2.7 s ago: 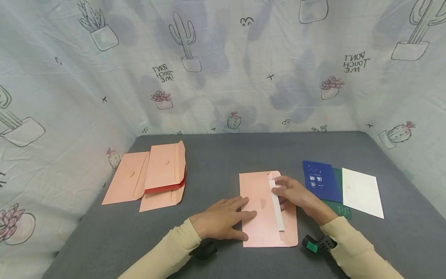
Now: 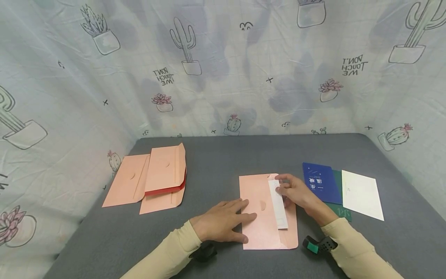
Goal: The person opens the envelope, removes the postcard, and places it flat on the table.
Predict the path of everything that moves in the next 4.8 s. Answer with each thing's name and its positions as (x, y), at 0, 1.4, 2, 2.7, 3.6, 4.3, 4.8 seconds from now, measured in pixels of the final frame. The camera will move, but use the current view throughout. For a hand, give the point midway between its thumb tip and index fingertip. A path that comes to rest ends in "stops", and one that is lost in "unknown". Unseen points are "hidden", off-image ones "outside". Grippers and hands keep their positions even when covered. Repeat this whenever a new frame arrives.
white postcard: (278, 204) (278, 200) (280, 198) (283, 197) (292, 191) (299, 183) (307, 180)
right hand: (275, 186) (279, 181) (281, 179) (287, 175) (296, 171) (306, 163) (316, 161)

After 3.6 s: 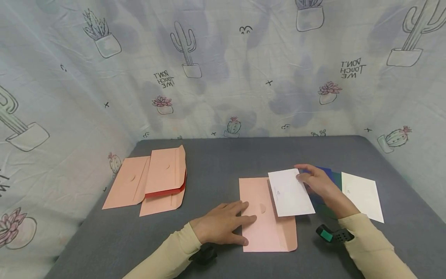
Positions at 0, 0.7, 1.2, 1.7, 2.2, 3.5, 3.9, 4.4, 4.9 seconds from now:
white postcard: (291, 193) (298, 185) (306, 182) (311, 180) (317, 183) (337, 192) stops
right hand: (296, 172) (305, 164) (315, 163) (322, 162) (327, 165) (342, 175) (315, 176) (292, 195) (288, 208)

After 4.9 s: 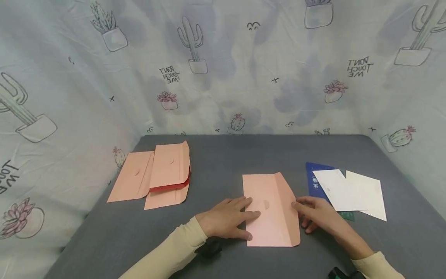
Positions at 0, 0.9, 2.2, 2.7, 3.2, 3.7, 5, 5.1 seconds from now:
pink envelope: (270, 209) (271, 206) (263, 197) (242, 188) (211, 170) (181, 164) (168, 177) (168, 176)
left hand: (254, 228) (240, 199) (237, 193) (216, 184) (183, 168) (155, 163) (140, 180) (140, 181)

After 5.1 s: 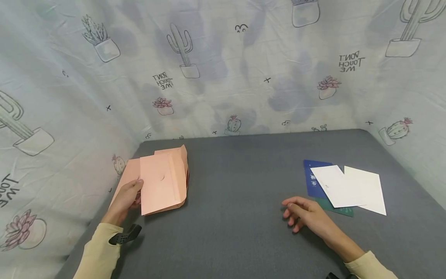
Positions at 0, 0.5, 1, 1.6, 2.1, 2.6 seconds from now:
left hand: (139, 186) (140, 191) (143, 168) (224, 164) unknown
right hand: (283, 207) (283, 207) (283, 206) (289, 171) (284, 166) (281, 167)

